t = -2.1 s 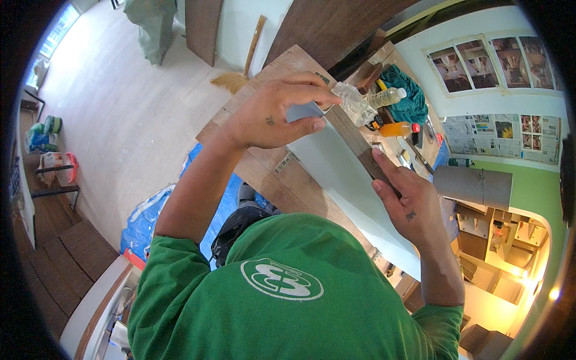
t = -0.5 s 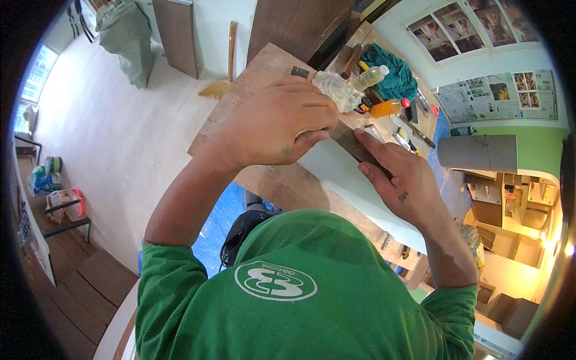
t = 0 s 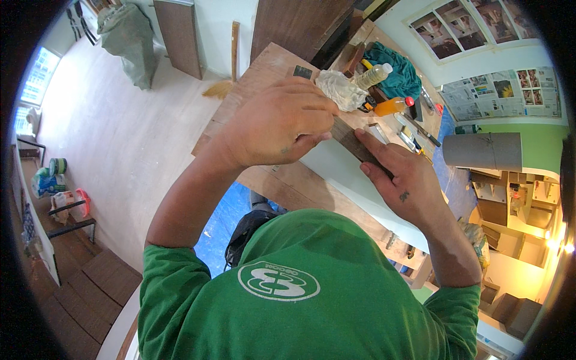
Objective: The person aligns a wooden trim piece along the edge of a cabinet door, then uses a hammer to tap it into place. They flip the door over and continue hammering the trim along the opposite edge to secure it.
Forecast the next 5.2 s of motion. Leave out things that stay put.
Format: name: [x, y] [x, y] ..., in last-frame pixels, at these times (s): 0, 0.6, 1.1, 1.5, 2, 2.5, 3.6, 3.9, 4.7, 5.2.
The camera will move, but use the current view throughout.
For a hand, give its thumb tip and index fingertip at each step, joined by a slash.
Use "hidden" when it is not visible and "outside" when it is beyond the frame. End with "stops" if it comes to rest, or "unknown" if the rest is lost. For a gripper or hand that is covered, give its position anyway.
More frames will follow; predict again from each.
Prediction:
brown wood-grain trim strip: [378, 162] [388, 165] [398, 170] [392, 171] [387, 169] [386, 168] [383, 166] [372, 159] [370, 155] [372, 154]
white cabinet door: [353, 182] [360, 181] [375, 187] [374, 188] [371, 184] [373, 183] [369, 181] [358, 175] [355, 170] [357, 169]
left hand: [323, 136]/[322, 127] [326, 135]/[325, 121] [322, 131]/[317, 121] [337, 140]/[336, 132] [338, 143]/[336, 138] [337, 140]/[336, 136] [336, 141]/[337, 132] [308, 122]/[316, 106] [301, 113]/[305, 100] [325, 129]/[328, 116]
right hand: [366, 167]/[360, 130] [376, 180]/[377, 135] [414, 211]/[414, 167] [413, 210]/[410, 171] [406, 207]/[400, 174] [404, 203]/[398, 172] [403, 202]/[396, 172] [403, 204]/[396, 175] [403, 203]/[397, 173] [405, 201]/[400, 171]

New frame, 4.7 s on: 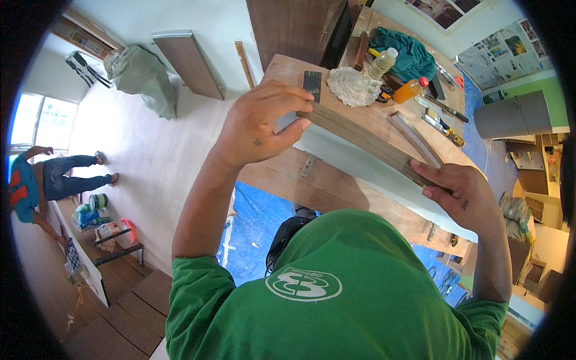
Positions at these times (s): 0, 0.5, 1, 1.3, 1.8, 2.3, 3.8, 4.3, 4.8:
brown wood-grain trim strip: [383, 151] [385, 150] [398, 155] [403, 163] [402, 162] [401, 166] [417, 173] stops
white cabinet door: [369, 169] [372, 168] [387, 172] [396, 181] [394, 179] [401, 184] [412, 189] stops
left hand: [306, 123]/[306, 110] [332, 134]/[332, 121] [336, 136]/[337, 123] [374, 163]/[377, 153] [373, 159]/[374, 152] [391, 172]/[392, 161] [388, 168]/[388, 160] [388, 164]/[389, 156] [401, 180]/[406, 166]
right hand: [427, 194]/[417, 164] [428, 192]/[419, 161] [427, 191]/[417, 159] [426, 195]/[415, 161] [421, 195]/[410, 161] [421, 199]/[410, 163] [450, 208]/[451, 182] [448, 203]/[447, 180] [445, 205]/[444, 183]

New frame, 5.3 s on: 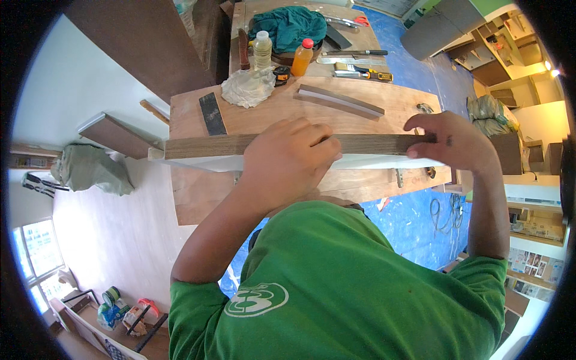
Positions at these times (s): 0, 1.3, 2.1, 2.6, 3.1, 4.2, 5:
brown wood-grain trim strip: [328, 144] [347, 137] [346, 143] [371, 140] [391, 139] [395, 139] [397, 141]
white cabinet door: [347, 162] [349, 155] [292, 161] [384, 161] [391, 158] [405, 159] [414, 161]
left hand: [332, 160]/[328, 150] [330, 149]/[325, 143] [375, 157]/[377, 150] [382, 153]/[379, 146] [373, 147]/[375, 140] [407, 153]/[407, 140] [418, 153]/[416, 142]
right hand: [410, 152]/[411, 132] [408, 150]/[418, 149] [404, 153]/[418, 150] [439, 153]/[456, 151] [428, 148]/[438, 146] [425, 147]/[432, 145] [427, 148]/[433, 145]

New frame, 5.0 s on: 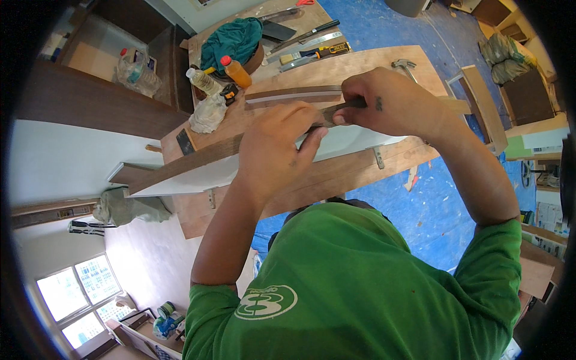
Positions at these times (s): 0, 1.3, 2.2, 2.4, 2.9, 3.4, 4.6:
brown wood-grain trim strip: [284, 130] [298, 128] [335, 115] [337, 115] [337, 114] [339, 120] [376, 104]
white cabinet door: [324, 144] [327, 145] [370, 135] [370, 135] [369, 134] [305, 153] [412, 125]
left hand: [322, 133]/[315, 121] [319, 135]/[315, 124] [361, 121]/[361, 114] [360, 125]/[359, 114] [359, 125]/[358, 114] [399, 121]/[397, 106] [411, 112]/[413, 104]
right hand: [341, 121]/[360, 112] [375, 111]/[400, 106] [431, 98]/[451, 95] [427, 99]/[444, 98] [425, 103]/[442, 102] [425, 106]/[439, 101] [446, 93]/[452, 100]

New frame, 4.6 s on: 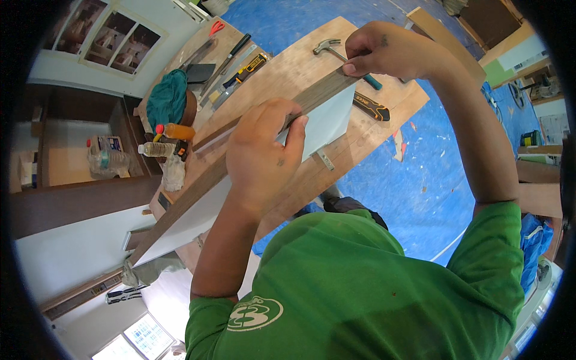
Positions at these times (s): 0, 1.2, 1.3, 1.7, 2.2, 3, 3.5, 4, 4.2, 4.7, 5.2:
brown wood-grain trim strip: [256, 135] [258, 145] [258, 145] [265, 138] [270, 144] [259, 158] [268, 146] [265, 142] stops
white cabinet door: [311, 133] [227, 200] [229, 198] [276, 159] [278, 163] [268, 174] [278, 164] [275, 164] stops
black and orange utility knife: [370, 106] [370, 106] [370, 106] [370, 106] [370, 106] [350, 94] [371, 88] [384, 90] [381, 91] [380, 90] [385, 102]
left hand: [301, 121]/[297, 113] [311, 138]/[303, 103] [315, 141]/[304, 100] [241, 183]/[226, 153] [201, 183]/[192, 166] [206, 184]/[195, 173] [205, 179]/[194, 168] [200, 178]/[192, 167] stops
right hand: [345, 70]/[360, 72] [346, 129]/[319, 85] [346, 129]/[319, 85] [347, 129]/[321, 84] [406, 76]/[400, 38] [362, 109]/[366, 99] [379, 87]/[372, 93] [385, 94]/[382, 101] [381, 96]/[377, 98] stops

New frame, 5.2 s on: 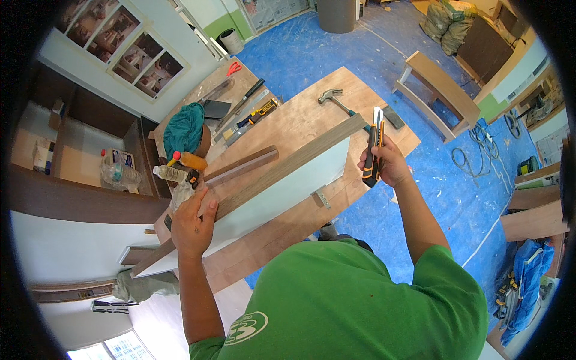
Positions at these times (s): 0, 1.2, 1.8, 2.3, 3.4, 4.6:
brown wood-grain trim strip: [270, 176] [257, 205] [258, 206] [255, 206] [226, 223] [205, 237]
white cabinet door: [276, 196] [262, 214] [261, 213] [263, 214] [234, 235] [213, 250]
black and orange utility knife: [374, 147] [298, 129] [293, 128] stops
claw hammer with teal and black handle: [343, 106] [343, 106] [344, 109] [345, 110] [427, 145] [263, 219]
left hand: [213, 201]/[205, 191] [225, 213]/[210, 203] [227, 213]/[211, 203] [226, 212]/[212, 203] [201, 255]/[187, 238] [164, 275]/[153, 265]
right hand: [373, 143]/[370, 140] [311, 136]/[302, 124] [355, 110]/[361, 114] [355, 122]/[358, 120] [436, 143]/[418, 146] [297, 192]/[300, 207]

